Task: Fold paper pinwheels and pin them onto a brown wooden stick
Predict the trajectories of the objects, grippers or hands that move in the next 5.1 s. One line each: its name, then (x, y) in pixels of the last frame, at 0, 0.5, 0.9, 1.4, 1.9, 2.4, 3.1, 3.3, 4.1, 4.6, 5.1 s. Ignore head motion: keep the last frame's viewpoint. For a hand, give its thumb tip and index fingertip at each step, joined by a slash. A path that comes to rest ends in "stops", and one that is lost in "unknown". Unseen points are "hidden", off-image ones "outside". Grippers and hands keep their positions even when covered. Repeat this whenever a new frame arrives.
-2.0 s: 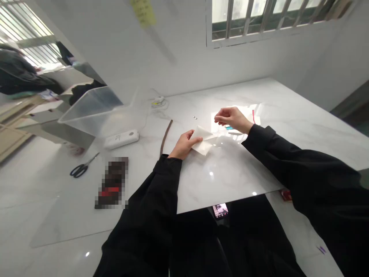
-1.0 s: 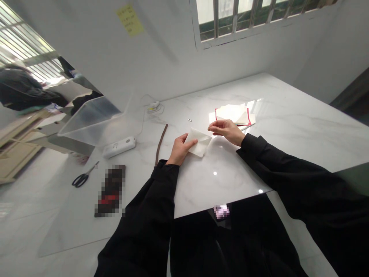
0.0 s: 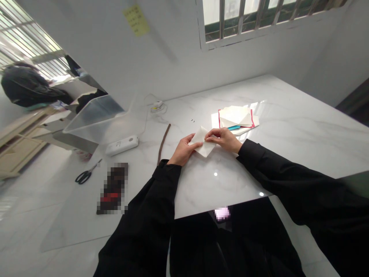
left hand: (204, 144)/(204, 136) (205, 141)/(203, 135) (206, 140)/(204, 135) (206, 140)/(204, 136) (206, 140)/(204, 135) (207, 140)/(204, 135) (207, 140)/(205, 138) (207, 140)/(205, 139) (205, 138)/(203, 137) (203, 134)/(204, 136) (164, 133)/(159, 128)

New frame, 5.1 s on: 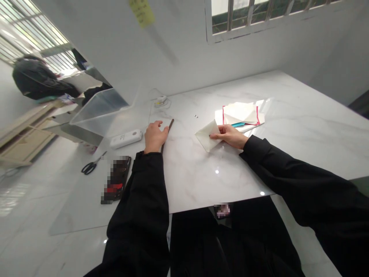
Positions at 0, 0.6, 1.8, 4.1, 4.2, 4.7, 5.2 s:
cream folded paper pinwheel: (208, 136) (211, 135) (221, 140) (212, 135) stops
brown wooden stick: (167, 132) (186, 141) (195, 179) (193, 180) (193, 180) (198, 180) (200, 179)
left hand: (167, 127)/(162, 123) (196, 139)/(200, 122) (214, 143)/(217, 133) (209, 136)/(212, 130) stops
right hand: (210, 137)/(208, 135) (213, 137)/(210, 135) (220, 141)/(220, 140) (210, 135)/(209, 134) (210, 135)/(208, 133) stops

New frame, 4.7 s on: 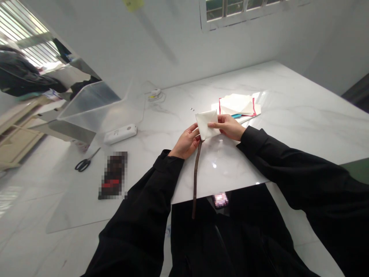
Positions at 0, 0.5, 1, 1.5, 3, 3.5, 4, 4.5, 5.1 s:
cream folded paper pinwheel: (207, 125) (207, 125) (210, 121) (220, 134) (210, 130) (208, 131) (201, 125) (182, 119) (178, 118)
brown wooden stick: (195, 172) (198, 171) (197, 169) (185, 162) (193, 174) (195, 175) (193, 169) (209, 139) (207, 136)
small metal thumbtack: hidden hidden hidden hidden (211, 130) (209, 131) (203, 125) hidden hidden
left hand: (205, 127)/(207, 122) (205, 127)/(206, 121) (203, 127)/(203, 123) (202, 126)/(202, 122) (207, 132)/(210, 126) (207, 133)/(209, 129) (201, 127)/(202, 122) (182, 118)/(179, 120) (176, 117)/(173, 120)
right hand: (208, 125)/(205, 123) (208, 126)/(205, 123) (211, 120)/(206, 119) (219, 134)/(217, 133) (211, 132)/(209, 127) (209, 134)/(205, 125) (208, 125)/(205, 120) (204, 128)/(203, 137) (206, 137)/(204, 140)

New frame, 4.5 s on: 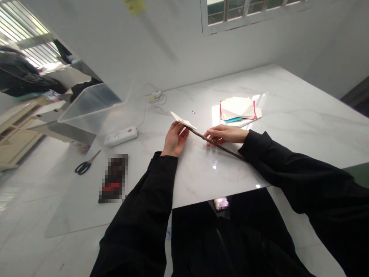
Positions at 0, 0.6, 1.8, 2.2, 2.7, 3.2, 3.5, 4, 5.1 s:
cream folded paper pinwheel: (183, 122) (179, 121) (181, 113) (177, 116) (176, 117) (176, 118) (176, 117) (191, 98) (204, 106)
brown wooden stick: (210, 142) (209, 139) (212, 142) (211, 144) (211, 144) (211, 144) (211, 143) (208, 130) (192, 145)
small metal thumbtack: hidden hidden (180, 113) hidden hidden hidden hidden hidden (205, 106)
left hand: (183, 121)/(180, 122) (178, 120)/(175, 123) (164, 116)/(175, 118) (176, 116)/(175, 117) (175, 117)/(173, 118) (175, 117)/(173, 118) (175, 116)/(174, 117) (194, 124)/(197, 121) (198, 128)/(201, 129)
right hand: (205, 131)/(205, 140) (207, 140)/(206, 143) (204, 140)/(204, 140) (202, 144)/(205, 142) (202, 144)/(204, 143) (203, 144)/(205, 143) (202, 143)/(205, 142) (204, 127)/(202, 130) (220, 106)/(218, 104)

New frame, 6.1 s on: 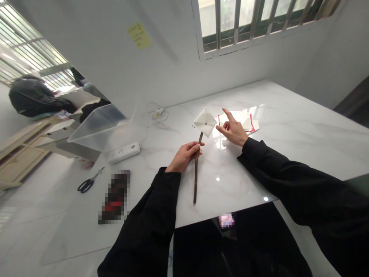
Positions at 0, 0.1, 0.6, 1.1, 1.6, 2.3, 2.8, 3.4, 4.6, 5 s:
cream folded paper pinwheel: (205, 122) (206, 122) (202, 122) (203, 122) (204, 123) (203, 121) (208, 123) (179, 120) (176, 134) (180, 136)
brown wooden stick: (197, 161) (197, 161) (196, 161) (196, 160) (196, 161) (196, 161) (197, 162) (203, 150) (206, 155) (208, 158)
small metal thumbtack: (206, 123) (206, 123) (204, 123) (204, 123) (205, 123) (205, 122) (209, 125) (179, 120) (177, 134) (181, 136)
left hand: (201, 145)/(204, 145) (201, 145)/(204, 145) (200, 144)/(203, 145) (200, 144)/(203, 144) (201, 144)/(204, 144) (201, 144)/(204, 144) (202, 145)/(205, 145) (195, 139)/(195, 138) (177, 136)/(172, 137) (179, 136)/(177, 137)
right hand: (216, 126)/(221, 111) (215, 128)/(218, 128) (218, 128)/(219, 126) (215, 128)/(222, 137) (216, 126)/(215, 128) (216, 123)/(220, 134) (219, 120)/(217, 128) (209, 134)/(211, 145) (206, 163)/(207, 166) (204, 160)/(203, 162)

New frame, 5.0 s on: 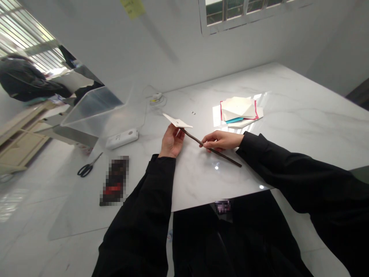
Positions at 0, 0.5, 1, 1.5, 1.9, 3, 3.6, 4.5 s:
cream folded paper pinwheel: (178, 122) (185, 123) (196, 126) (201, 122) (200, 127) (202, 134) (185, 126) (191, 126)
brown wooden stick: (206, 146) (216, 155) (214, 170) (192, 172) (186, 182) (182, 185) (189, 179) (192, 178)
small metal thumbtack: (179, 122) (185, 122) (197, 126) (201, 122) (199, 127) (204, 132) hidden hidden
left hand: (176, 122)/(174, 124) (182, 122)/(184, 120) (193, 124)/(195, 123) (190, 127)/(188, 128) (201, 130)/(194, 136) (203, 129)/(197, 138) (183, 123)/(179, 132) (187, 130)/(179, 125)
right hand: (203, 148)/(202, 150) (203, 128)/(201, 131) (203, 131)/(202, 130) (206, 126)/(207, 125) (205, 129)/(207, 127) (205, 133)/(203, 133) (209, 128)/(208, 128) (199, 123)/(201, 118)

